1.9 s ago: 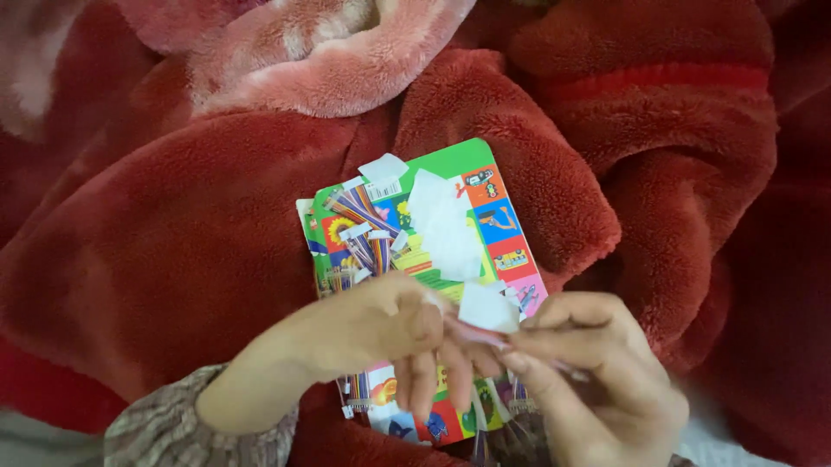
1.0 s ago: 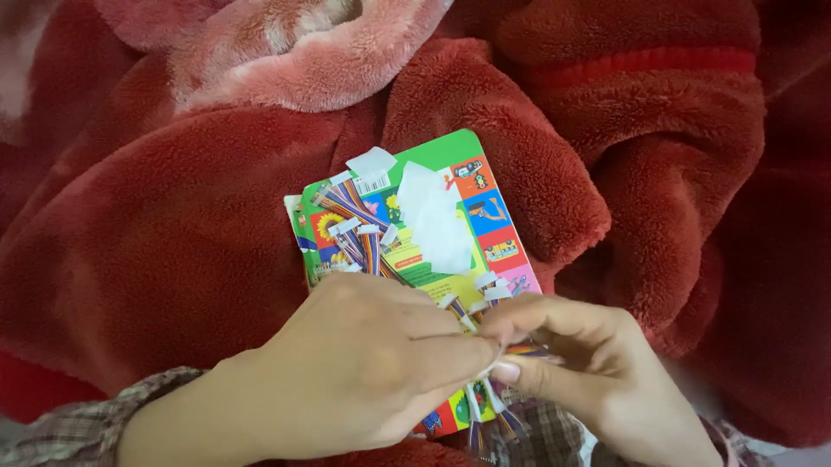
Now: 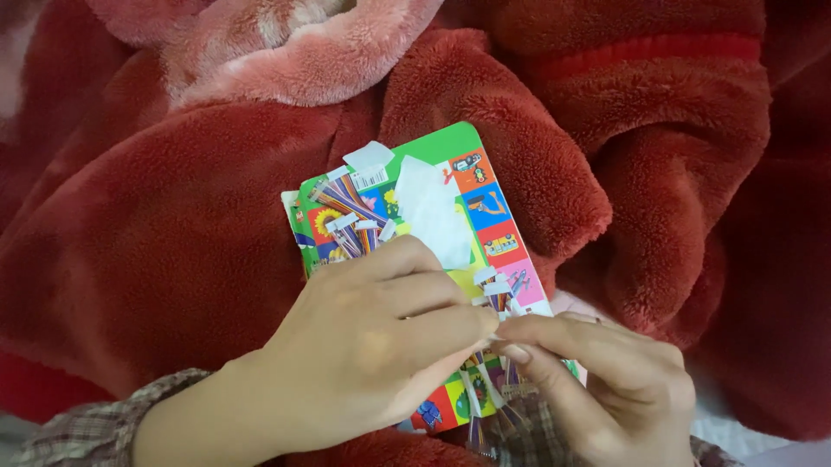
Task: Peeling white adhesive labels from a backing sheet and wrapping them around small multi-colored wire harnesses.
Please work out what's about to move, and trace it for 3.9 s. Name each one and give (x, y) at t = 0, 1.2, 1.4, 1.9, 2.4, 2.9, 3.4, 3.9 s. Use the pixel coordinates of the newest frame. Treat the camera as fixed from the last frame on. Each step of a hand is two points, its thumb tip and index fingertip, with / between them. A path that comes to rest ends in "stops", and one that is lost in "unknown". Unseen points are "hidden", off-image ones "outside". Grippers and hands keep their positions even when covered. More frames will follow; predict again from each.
multi-colored wire harness: (493, 340) (500, 341) (481, 345) (485, 340) (521, 323) stops
white adhesive label: (495, 337) (498, 340) (476, 346) (482, 340) (520, 320) stops
multi-colored wire harness: (367, 240) (367, 240) (367, 240) (367, 240) (367, 240) (367, 240) (367, 240) (365, 279)
left hand: (477, 335)/(488, 329) (481, 340)/(466, 340) (483, 361)/(487, 319) (476, 352)/(472, 307) (488, 355)/(497, 333) (416, 261)/(417, 253) (363, 220)/(369, 205) (368, 224)/(359, 215)
right hand: (512, 364)/(507, 339) (508, 365)/(496, 320) (505, 365)/(496, 355) (499, 364)/(491, 349) (640, 293)/(626, 264) (576, 307)/(571, 287) (542, 323)/(533, 309) (547, 324)/(534, 312)

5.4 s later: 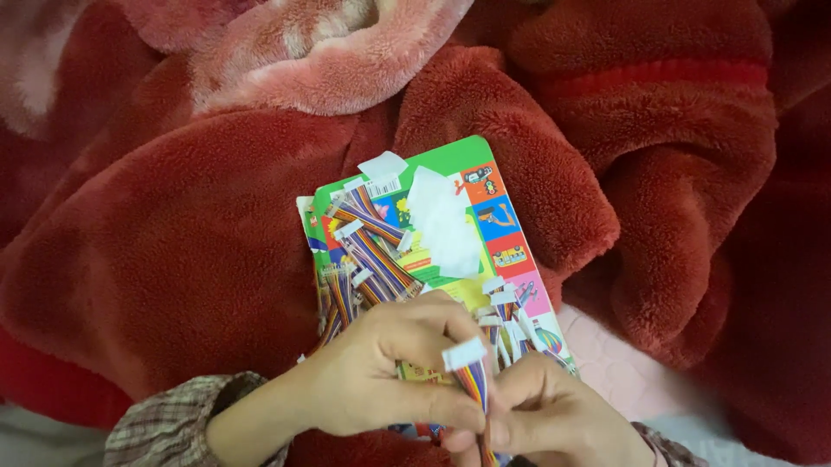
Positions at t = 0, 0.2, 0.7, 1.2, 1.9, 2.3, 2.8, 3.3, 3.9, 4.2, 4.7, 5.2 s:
multi-colored wire harness: (479, 402) (476, 400) (572, 296) (575, 301) (582, 298) (600, 281) (544, 230) (527, 222) (526, 219) (540, 218) (547, 254) (541, 255)
white adhesive label: hidden hidden hidden hidden hidden hidden hidden hidden (423, 176) (398, 135) (496, 225) (478, 275)
left hand: (470, 423)/(466, 412) (470, 421)/(419, 406) (415, 197)/(411, 196) (425, 188)/(417, 183) (449, 229)/(437, 230) (437, 228)/(436, 226) (446, 245)/(447, 241) (418, 189)/(411, 180) (419, 176)/(416, 177) (380, 134)/(378, 137) (502, 287)/(483, 240) (449, 277)/(455, 282)
right hand: (486, 436)/(465, 445) (481, 422)/(476, 447) (578, 320)/(549, 325) (580, 317)/(548, 322) (586, 316)/(555, 317) (607, 298)/(576, 297) (547, 242)/(528, 231) (524, 241)/(508, 228) (525, 239)/(508, 227) (533, 238)/(520, 221) (558, 279)/(539, 281) (553, 277)/(521, 275)

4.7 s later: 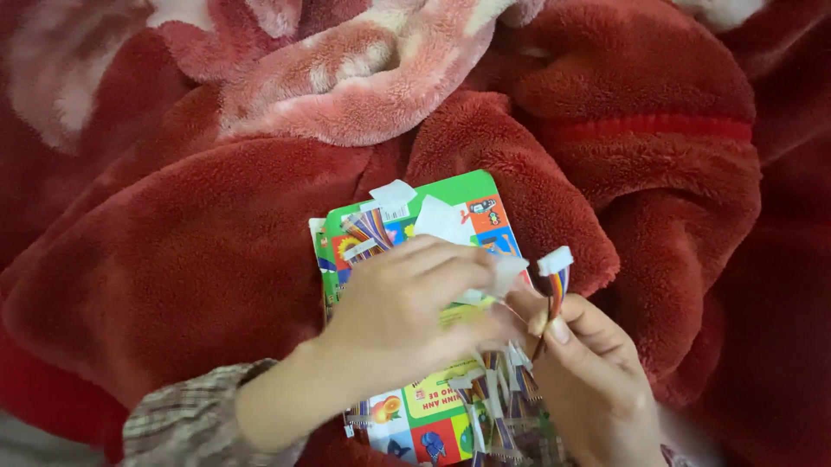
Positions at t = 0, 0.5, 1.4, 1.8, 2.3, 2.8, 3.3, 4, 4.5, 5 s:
multi-colored wire harness: (553, 309) (543, 308) (506, 314) (491, 329) (474, 360) (502, 383) (481, 369) (487, 368) (487, 361) (481, 353)
white adhesive label: (504, 274) (486, 320) (482, 315) (488, 326) (480, 340) (495, 384) (479, 369) (483, 368) (485, 360) (491, 358)
left hand: (509, 333)/(491, 288) (458, 321)/(463, 325) (501, 334)/(477, 341) (491, 281)/(489, 268) (457, 378)/(484, 370) (468, 399)/(480, 385) (453, 373)/(448, 371) (473, 366)/(470, 365) (502, 381)/(479, 351) (491, 377)/(474, 363)
right hand: (560, 326)/(542, 327) (554, 323)/(523, 318) (511, 356)/(498, 330) (512, 364)/(509, 349) (512, 402)/(494, 378) (495, 401)/(478, 366) (491, 399)/(485, 378) (520, 400)/(493, 373) (510, 394)/(492, 366) (484, 399)/(478, 425)

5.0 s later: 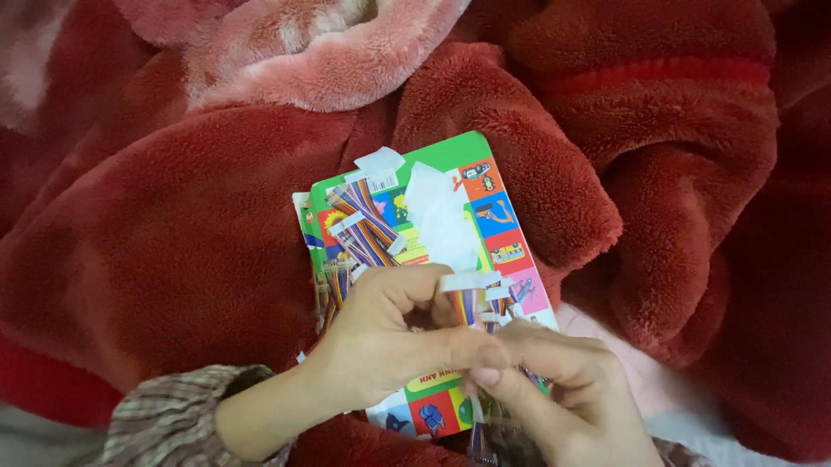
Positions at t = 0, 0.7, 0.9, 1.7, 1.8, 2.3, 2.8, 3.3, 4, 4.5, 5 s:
multi-colored wire harness: (476, 331) (491, 326) (487, 329) (496, 336) (498, 337) (505, 343) stops
white adhesive label: (488, 335) (496, 331) (492, 333) (499, 338) (500, 339) stops
multi-colored wire harness: (371, 253) (386, 270) (389, 274) (454, 339) (449, 367) (550, 293) (564, 260) (555, 262) (556, 260) (556, 255) (548, 294)
white adhesive label: hidden hidden hidden hidden hidden hidden hidden hidden hidden (464, 265) (483, 286)
left hand: (486, 357)/(469, 342) (408, 281)/(417, 273) (405, 305)/(418, 284) (453, 328)/(480, 241) (452, 386)/(464, 355) (437, 283)/(451, 267) (448, 244)/(447, 242) (440, 253)/(438, 238) (449, 256)/(453, 246) (455, 281)/(453, 284) (469, 316)/(453, 278)
right hand: (481, 378)/(475, 404) (507, 363)/(510, 323) (505, 359)/(507, 323) (470, 356)/(429, 358) (463, 378)/(450, 417) (556, 314)/(530, 323) (572, 270)/(544, 270) (562, 271)/(534, 271) (559, 272)/(532, 268) (561, 266)/(533, 266) (559, 321)/(541, 335)

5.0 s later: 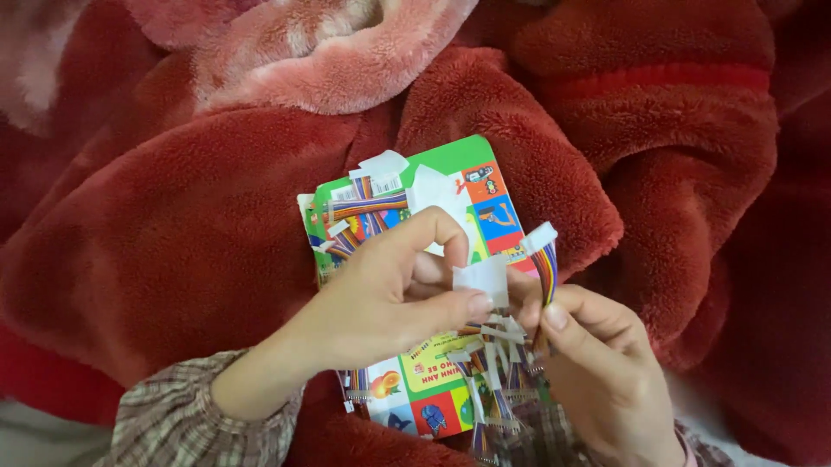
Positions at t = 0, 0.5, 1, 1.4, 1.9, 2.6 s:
multi-colored wire harness: (547, 289) (540, 288) (510, 295) (506, 284) (500, 320) (477, 345)
white adhesive label: (482, 283) (484, 290) (494, 309) (494, 296) (503, 320) (479, 331)
left hand: (468, 312)/(451, 274) (462, 297)/(465, 295) (506, 318)/(486, 326) (502, 321)/(486, 320) (477, 318)/(468, 344) (460, 365)/(462, 369)
right hand: (557, 317)/(539, 332) (549, 311)/(517, 304) (512, 336)/(488, 309) (522, 331)/(517, 308) (523, 358)/(535, 337) (500, 378)/(503, 367)

